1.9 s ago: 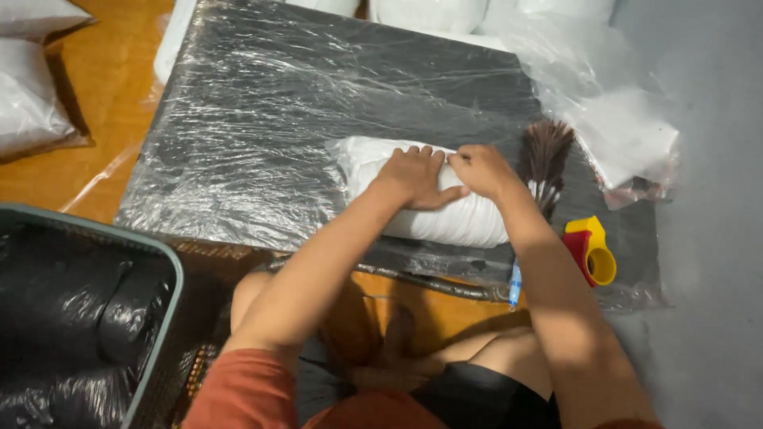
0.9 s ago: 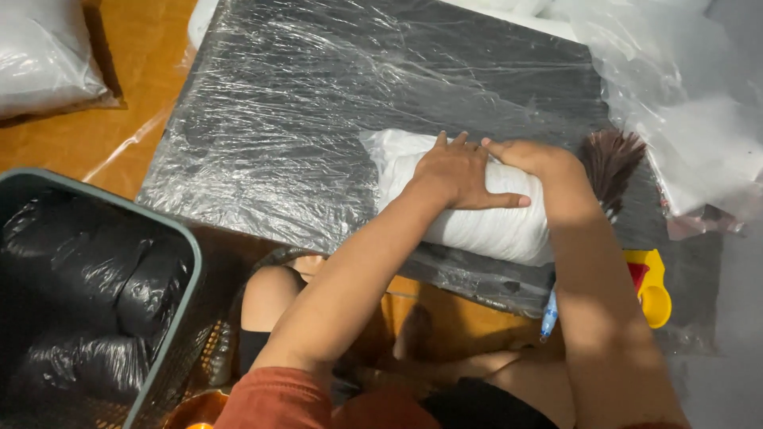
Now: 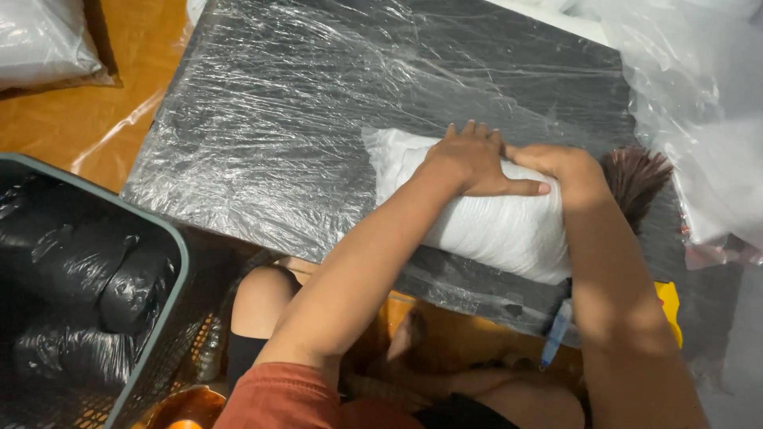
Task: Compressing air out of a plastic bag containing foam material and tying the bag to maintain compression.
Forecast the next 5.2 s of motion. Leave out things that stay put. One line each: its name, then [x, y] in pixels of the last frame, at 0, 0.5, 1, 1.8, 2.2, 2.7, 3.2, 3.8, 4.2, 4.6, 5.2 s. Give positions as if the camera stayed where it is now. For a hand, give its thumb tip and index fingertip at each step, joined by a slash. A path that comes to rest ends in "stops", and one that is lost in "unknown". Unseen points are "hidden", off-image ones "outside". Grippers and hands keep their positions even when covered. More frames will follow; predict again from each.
white foam in plastic bag: [475, 206] [468, 212] [465, 239] [471, 262] [475, 269] [465, 285] [483, 256] [487, 263] [485, 261] [492, 256] [479, 252]
left hand: [551, 188]/[499, 141] [543, 213]/[488, 178] [516, 286]/[477, 214] [490, 342]/[488, 233] [506, 318]/[502, 221] [445, 357]/[477, 275] [461, 319]/[496, 259] [460, 313]/[493, 261] [461, 309]/[495, 252] [461, 301]/[499, 239] [465, 331]/[516, 257]
right hand: [506, 164]/[507, 150] [496, 133]/[506, 164] [510, 176]/[506, 199] [473, 318]/[507, 234] [464, 333]/[507, 258] [470, 345]/[497, 290] [487, 313]/[516, 264] [500, 304]/[516, 265] [502, 274]/[522, 235] [471, 331]/[528, 244] [491, 309]/[519, 247]

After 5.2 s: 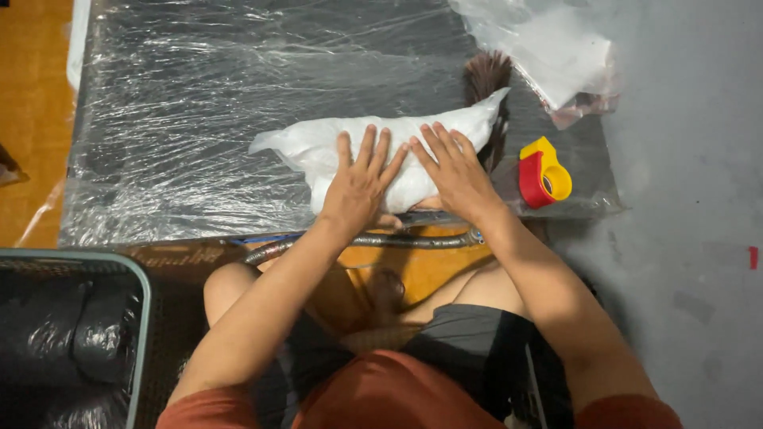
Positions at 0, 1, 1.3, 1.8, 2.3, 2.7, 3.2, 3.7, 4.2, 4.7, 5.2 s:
left hand: [400, 227]/[407, 147] [398, 219]/[409, 162] [396, 219]/[410, 165] [396, 219]/[410, 168] [393, 219]/[409, 169] [392, 219]/[410, 169] [396, 220]/[413, 163] [396, 222]/[407, 162] [397, 223]/[417, 164] [393, 221]/[417, 170] [389, 219]/[414, 171]
right hand: [418, 208]/[409, 142] [417, 214]/[414, 150] [419, 214]/[415, 150] [420, 215]/[414, 152] stops

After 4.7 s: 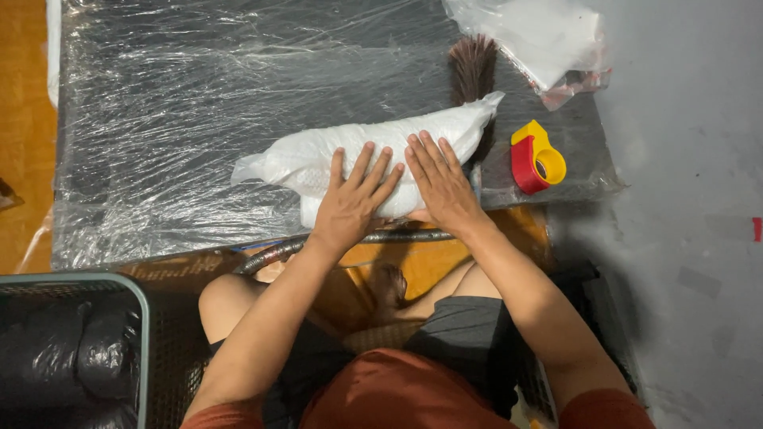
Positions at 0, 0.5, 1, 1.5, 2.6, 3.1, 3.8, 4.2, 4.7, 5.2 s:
white foam in plastic bag: [373, 163] [372, 163] [372, 165] [370, 161] [373, 156] [377, 158] [381, 156] [388, 156] stops
left hand: [384, 221]/[403, 167] [380, 219]/[400, 169] [384, 220]/[401, 172] [380, 221]/[397, 172] [384, 219]/[386, 170] [380, 222]/[389, 170] [387, 217]/[391, 170] [399, 217]/[395, 170] stops
right hand: [411, 216]/[405, 150] [409, 214]/[403, 154] [400, 222]/[402, 159] [479, 199]/[503, 172] [592, 202]/[612, 192] outside/[762, 256] outside outside outside outside

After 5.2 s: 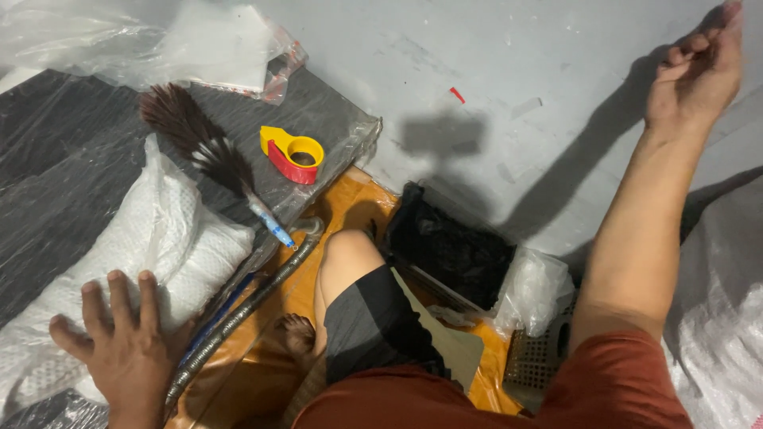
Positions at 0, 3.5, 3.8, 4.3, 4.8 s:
white foam in plastic bag: [124, 269] [140, 276] stops
strip of clear tape: [708, 29] [477, 180] [259, 255] [192, 270] [183, 270]
left hand: [195, 309]/[144, 277] [206, 311]/[169, 270] [209, 315]/[174, 269] [190, 309]/[176, 275] [196, 309]/[178, 274]
right hand: [731, 22]/[728, 7] [422, 96]/[433, 108] [207, 213]/[220, 218] [121, 254]/[152, 259] [128, 265]/[152, 264]

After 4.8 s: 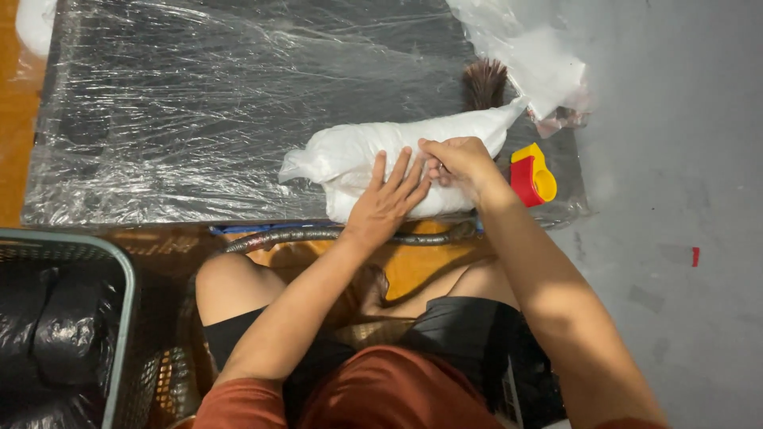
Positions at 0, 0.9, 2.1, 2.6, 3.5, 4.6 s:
strip of clear tape: [436, 181] [435, 175] [432, 183] [432, 183] [437, 209] [436, 203]
right hand: [421, 147]/[427, 159] [422, 145]/[441, 155] [463, 71]/[433, 78] [434, 99]/[419, 96] [444, 219]/[441, 226] [435, 222]/[422, 222]

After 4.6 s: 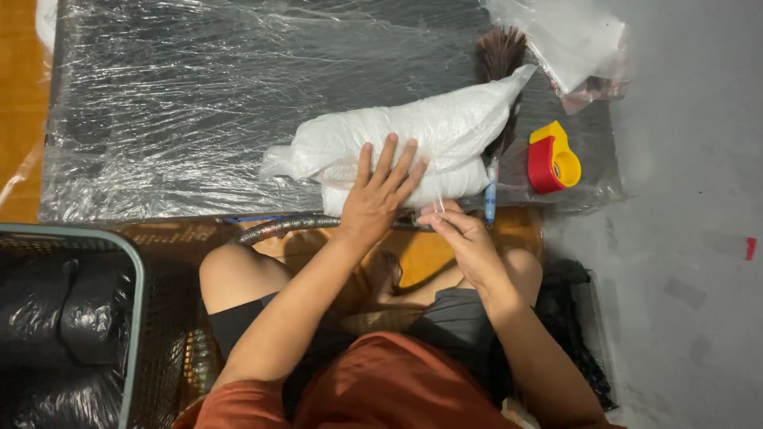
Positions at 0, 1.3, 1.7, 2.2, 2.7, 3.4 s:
strip of clear tape: [434, 194] [422, 209] [418, 199] [420, 196] stops
left hand: [403, 209]/[425, 160] [408, 194]/[422, 161] [411, 197]/[422, 158] [400, 211]/[420, 160] [402, 209]/[416, 164] [402, 191]/[413, 161]

